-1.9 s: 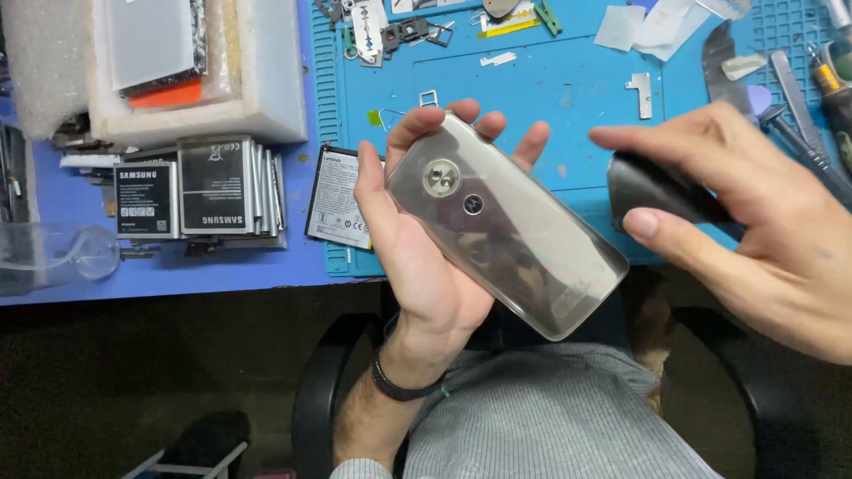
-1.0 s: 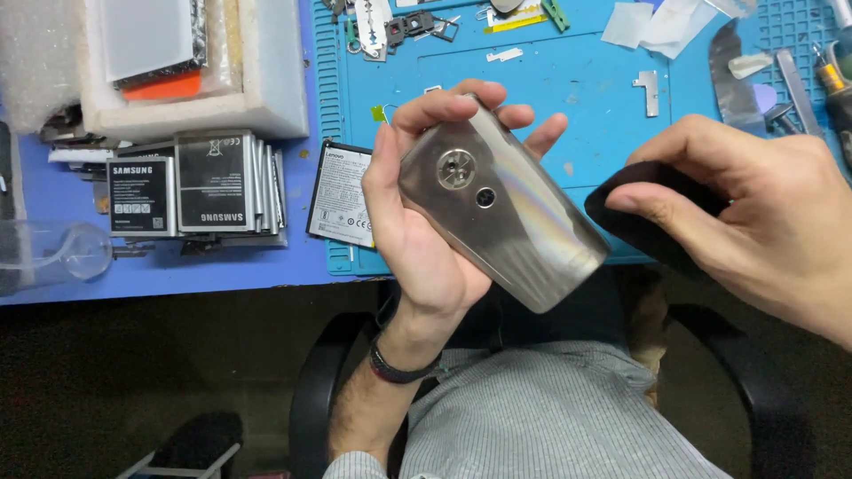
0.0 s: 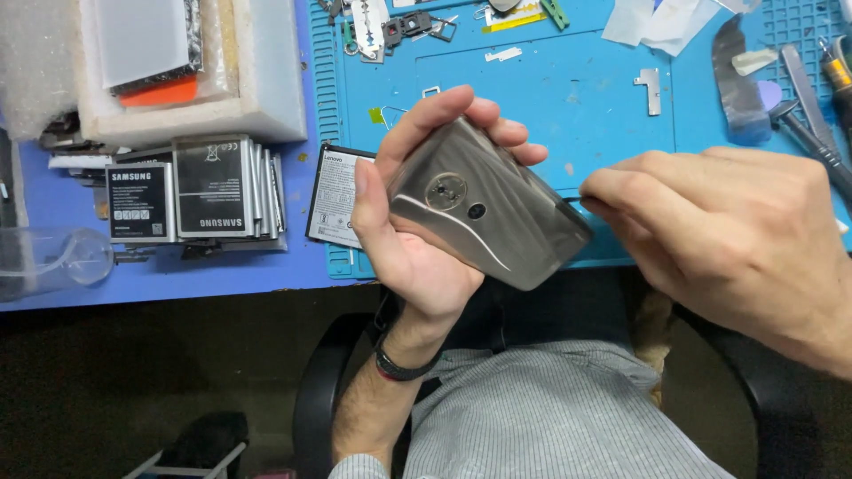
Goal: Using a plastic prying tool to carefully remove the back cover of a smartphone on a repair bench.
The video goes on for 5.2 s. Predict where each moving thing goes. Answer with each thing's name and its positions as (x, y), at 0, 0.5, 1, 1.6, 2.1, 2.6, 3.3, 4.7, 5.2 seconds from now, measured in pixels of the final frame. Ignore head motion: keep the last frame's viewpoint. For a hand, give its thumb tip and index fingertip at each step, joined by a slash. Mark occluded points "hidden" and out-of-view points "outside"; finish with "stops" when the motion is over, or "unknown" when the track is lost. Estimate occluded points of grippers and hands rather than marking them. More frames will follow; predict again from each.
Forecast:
silver smartphone: (489, 206) (490, 207) (517, 218) (539, 241) (549, 240) (554, 247) (556, 245) (547, 316) (533, 314)
black plastic prying card: (588, 206) (578, 208) (623, 180) (645, 195) (658, 215) (661, 220) (659, 204) (685, 253) (657, 250)
left hand: (363, 164)/(467, 100) (367, 165)/(467, 104) (411, 152)/(524, 107) (457, 135)/(559, 124) (472, 145)/(571, 129) (481, 144)/(574, 135) (486, 144)/(582, 136) (514, 209)/(595, 234) (488, 203)/(576, 226)
right hand: (597, 191)/(594, 188) (575, 201)/(584, 194) (571, 172)/(581, 176) (609, 204)/(639, 123) (611, 188)/(604, 178) (604, 204)/(601, 196) (604, 191)/(604, 193) (620, 231)/(623, 232) (598, 239)/(598, 257)

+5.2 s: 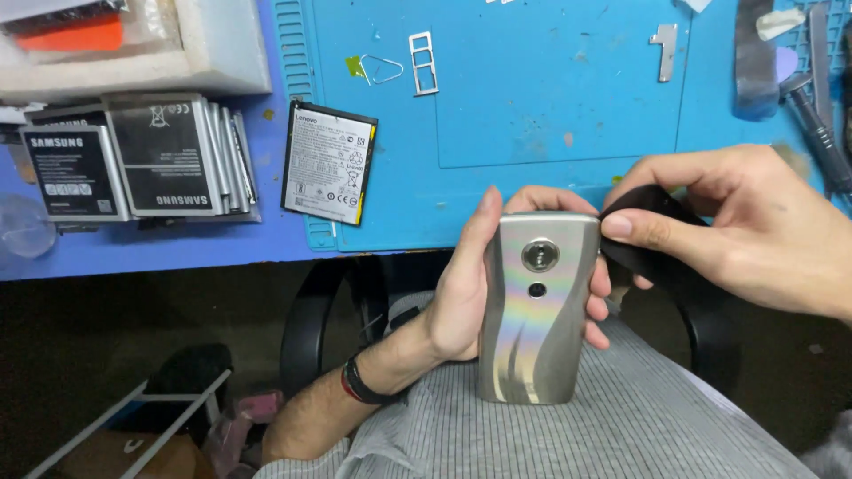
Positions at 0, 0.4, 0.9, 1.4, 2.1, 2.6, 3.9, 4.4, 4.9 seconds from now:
silver smartphone: (538, 306) (546, 305) (550, 318) (553, 332) (564, 343) (563, 344) (572, 349) (584, 346) (628, 141)
black plastic prying card: (662, 239) (671, 203) (675, 193) (673, 202) (648, 205) (624, 205) (578, 204) (618, 199) outside
left hand: (496, 188)/(586, 216) (517, 182)/(596, 225) (529, 196)/(597, 236) (538, 202)/(618, 277) (554, 212)/(640, 293) (557, 210)/(649, 297) (492, 201)/(649, 323) (498, 213)/(649, 224) (254, 293)/(472, 123)
right hand: (603, 224)/(600, 241) (611, 217)/(622, 220) (636, 250)/(589, 158) (619, 224)/(619, 222) (593, 230)/(603, 232) (571, 231)/(586, 241) (528, 228)/(546, 232) (593, 282)/(569, 225) (827, 64)/outside

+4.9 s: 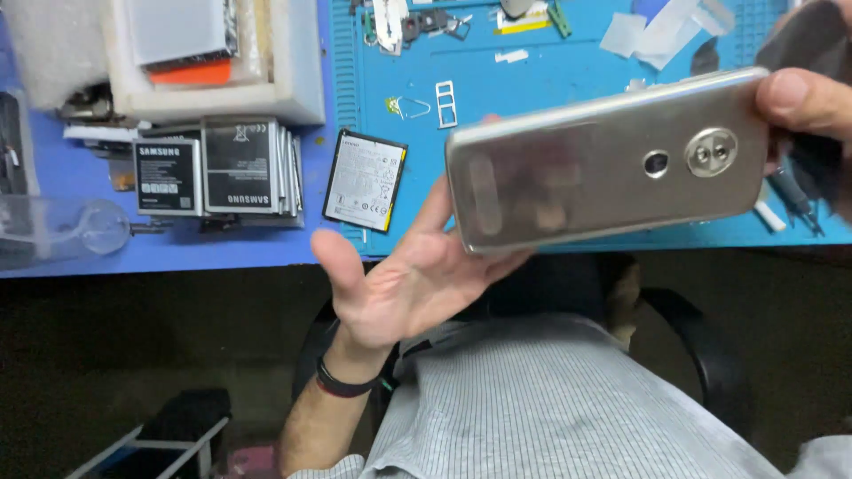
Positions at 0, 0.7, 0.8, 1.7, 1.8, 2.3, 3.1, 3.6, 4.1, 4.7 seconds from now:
silver smartphone: (608, 162) (491, 129) (491, 125) (518, 123) (518, 124) (518, 124) (521, 134) (527, 129) (531, 142) (522, 134)
black plastic prying card: (812, 93) (640, 201) (642, 207) (640, 217) (640, 217) (642, 206) (639, 202) (643, 197) (639, 201) (656, 188)
left hand: (311, 233)/(478, 131) (360, 142)/(511, 40) (360, 127)/(527, 44) (436, 49)/(581, 76) (440, 48)/(583, 80) (436, 53)/(579, 85) (447, 64)/(581, 100) (457, 58)/(587, 106) (468, 71)/(590, 118) (430, 66)/(584, 59)
right hand: (751, 95)/(753, 18) (612, 171)/(613, 172) (609, 178)/(610, 182) (586, 210)/(590, 233) (587, 214)/(579, 230) (588, 198)/(586, 221) (585, 200)/(600, 233) (586, 194)/(594, 222) (585, 206)/(562, 211) (602, 184)/(623, 215)

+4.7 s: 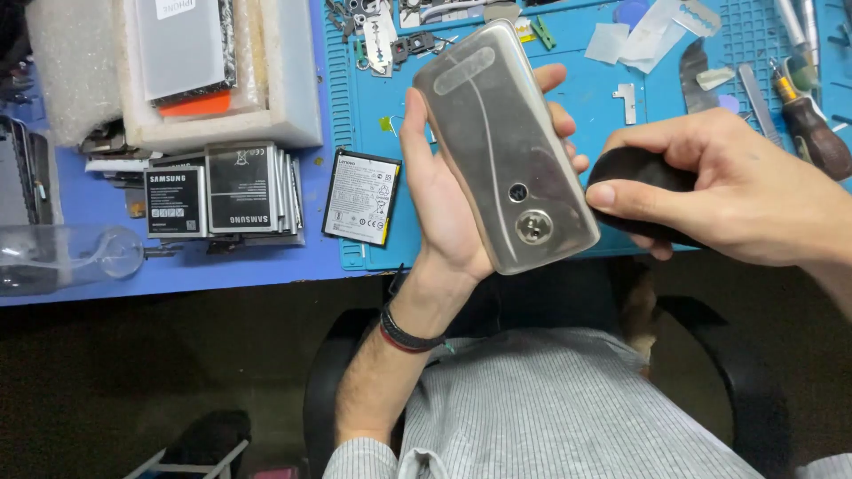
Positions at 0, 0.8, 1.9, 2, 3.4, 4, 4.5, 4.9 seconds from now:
silver smartphone: (506, 149) (488, 165) (595, 165) (594, 166) (592, 142) (617, 134) (622, 135) (628, 132)
black plastic prying card: (646, 196) (651, 148) (638, 26) (630, 29) (725, 126) (739, 131) stops
left hand: (413, 91)/(561, 75) (434, 199)/(421, 86) (648, 183)/(627, 89) (652, 181)/(629, 90) (635, 129)/(598, 93) (647, 127)/(622, 89) (651, 122)/(633, 91) (651, 124)/(635, 88)
right hand: (590, 194)/(616, 224) (599, 234)/(652, 101) (641, 150)/outside (641, 151)/(608, 4) (667, 86)/(672, 95) (682, 94)/(693, 96) (686, 85)/(693, 92) (691, 92)/(705, 89)

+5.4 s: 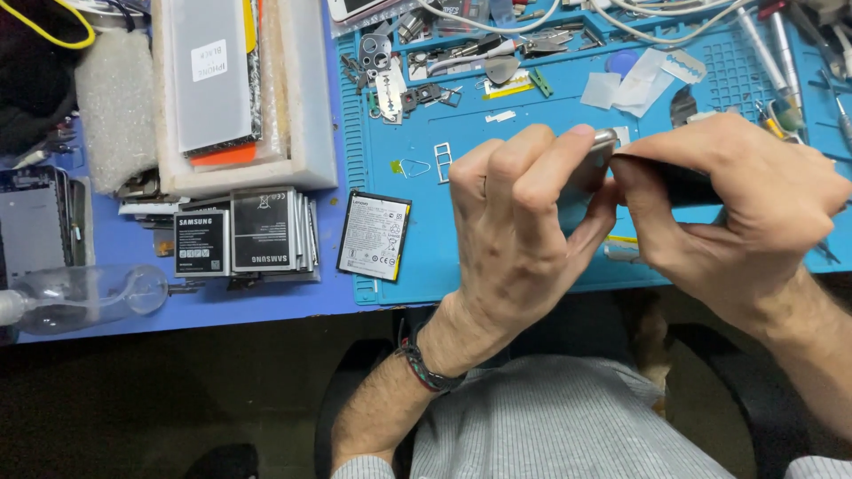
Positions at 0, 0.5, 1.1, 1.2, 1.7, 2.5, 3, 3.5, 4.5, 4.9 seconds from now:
silver smartphone: (583, 173) (547, 183) (568, 193) (574, 197) (588, 204) (588, 194) (582, 200) (580, 179) (532, 190) (524, 198)
black plastic prying card: (676, 180) (652, 191) (687, 177) (700, 171) (696, 165) (679, 187) (652, 187) (628, 168) (579, 206) (591, 219)
left hand: (604, 167)/(578, 138) (551, 243)/(538, 143) (565, 251)/(564, 155) (574, 251)/(575, 157) (653, 203)/(605, 179) (640, 194)/(614, 194) (617, 190)/(581, 179) (561, 197)/(574, 151) (524, 200)/(484, 134) (513, 203)/(472, 166)
right hand: (631, 137)/(629, 151) (608, 157)/(603, 170) (617, 142)/(622, 154) (629, 144)/(627, 150) (653, 179)/(642, 149) (657, 202)/(648, 174) (626, 183)/(628, 164) (606, 168)/(610, 167) (606, 185)/(622, 209) (597, 226)/(614, 213)

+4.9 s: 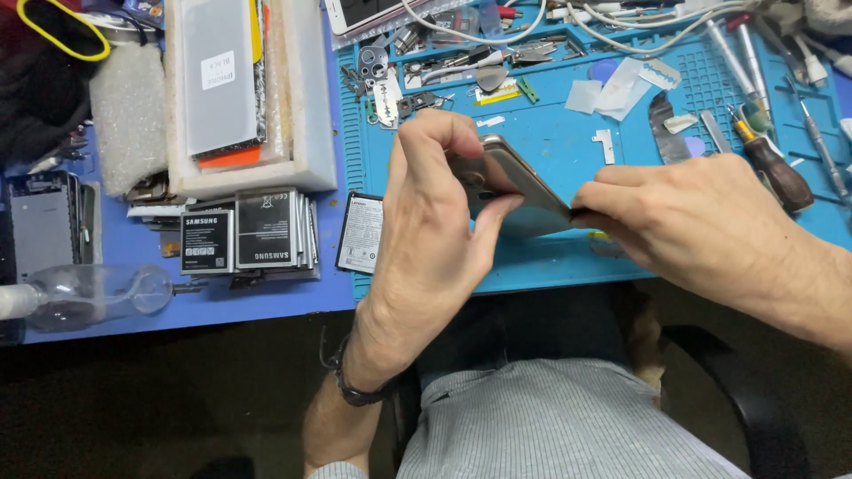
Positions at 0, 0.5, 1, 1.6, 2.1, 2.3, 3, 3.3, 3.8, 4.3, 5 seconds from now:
silver smartphone: (518, 190) (489, 192) (490, 204) (510, 244) (516, 252) (516, 252) (524, 247) (524, 247) (524, 247) (523, 248) (514, 247)
black plastic prying card: (583, 216) (601, 214) (614, 222) hidden hidden hidden hidden hidden hidden hidden hidden
left hand: (509, 197)/(469, 159) (493, 198)/(427, 160) (493, 210)/(410, 176) (490, 262)/(426, 246) (482, 239)/(484, 232) (483, 245)/(493, 234) (502, 256)/(485, 232) (506, 242)/(483, 230) (509, 247)/(484, 231) (504, 255)/(484, 234) (468, 260)/(440, 230)
right hand: (589, 222)/(605, 210) (573, 250)/(576, 177) (570, 233)/(561, 206) (594, 257)/(587, 235) (586, 254)/(582, 235) (586, 254)/(580, 237) (589, 241)/(585, 222) stops

